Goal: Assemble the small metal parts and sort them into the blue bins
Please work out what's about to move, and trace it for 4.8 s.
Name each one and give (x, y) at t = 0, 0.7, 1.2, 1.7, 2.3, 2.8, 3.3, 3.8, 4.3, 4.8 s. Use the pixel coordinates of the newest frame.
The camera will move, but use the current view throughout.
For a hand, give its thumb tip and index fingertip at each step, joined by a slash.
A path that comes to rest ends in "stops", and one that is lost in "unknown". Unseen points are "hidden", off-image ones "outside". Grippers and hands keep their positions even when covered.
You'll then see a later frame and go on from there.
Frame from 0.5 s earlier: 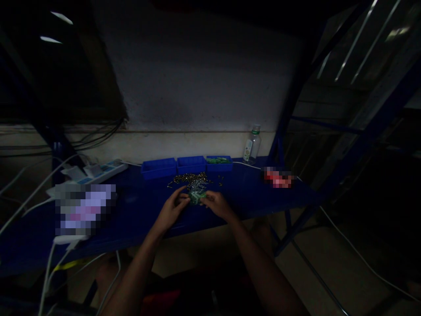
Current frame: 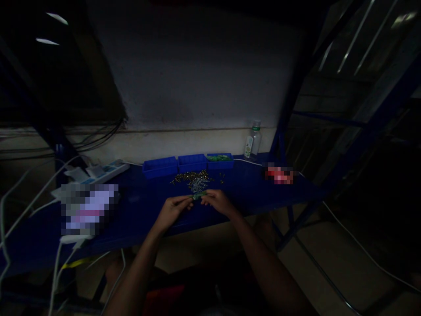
bunch of small green parts: (198, 197) (210, 165) (215, 158) hidden hidden hidden hidden hidden hidden hidden
right hand: (203, 198)/(200, 199) (213, 166)/(211, 163) (222, 161)/(222, 159) (222, 185)/(221, 185) (200, 202)/(197, 199) stops

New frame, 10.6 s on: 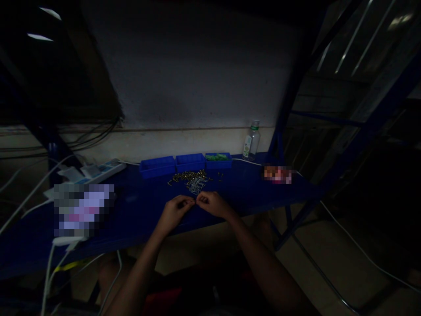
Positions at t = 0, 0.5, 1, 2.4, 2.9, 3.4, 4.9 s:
right hand: (198, 202)/(197, 203) (198, 203)/(196, 204) (199, 199)/(198, 200) (218, 180)/(220, 176) (206, 167)/(201, 163) (204, 167)/(200, 166) (202, 171)/(201, 171)

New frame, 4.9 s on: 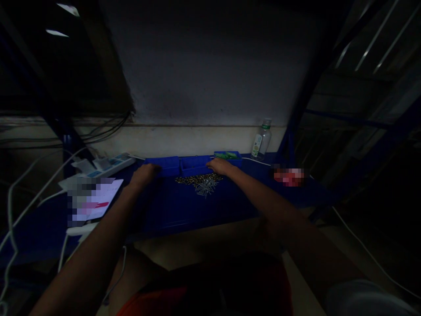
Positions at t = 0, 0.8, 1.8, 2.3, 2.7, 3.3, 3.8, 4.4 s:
right hand: (210, 169)/(209, 169) (234, 177)/(230, 171) (231, 184)/(230, 183) (230, 185)/(227, 185) (230, 184)/(227, 184) (215, 189)/(211, 188) (208, 197)/(206, 197) (208, 202)/(205, 202)

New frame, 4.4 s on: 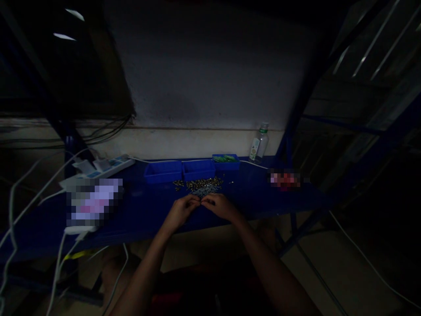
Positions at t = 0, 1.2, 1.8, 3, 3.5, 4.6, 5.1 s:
left hand: (199, 203)/(200, 201) (200, 204)/(201, 203) (201, 204)/(201, 203) (201, 206)/(203, 204) (201, 204)/(202, 202) (200, 204)/(202, 202) (189, 190)/(189, 190)
right hand: (203, 204)/(201, 204) (204, 204)/(201, 204) (205, 203)/(203, 205) (205, 205)/(202, 206) (206, 202)/(203, 203) (206, 202)/(204, 204) (210, 196)/(208, 198)

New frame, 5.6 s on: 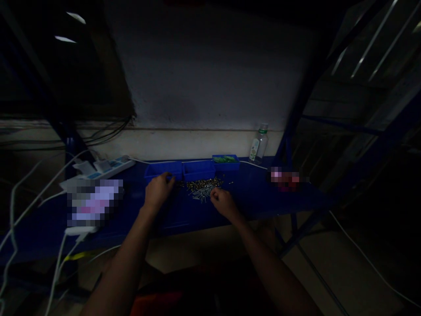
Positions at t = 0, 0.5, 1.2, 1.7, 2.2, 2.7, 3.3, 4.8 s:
left hand: (176, 180)/(172, 178) (189, 200)/(190, 198) (197, 207)/(198, 203) stops
right hand: (213, 196)/(211, 198) (205, 204)/(204, 203) (204, 206)/(202, 206) (204, 207)/(201, 204) (202, 206)/(200, 199) (203, 206)/(202, 204) (201, 209)/(200, 207) (202, 204)/(200, 205)

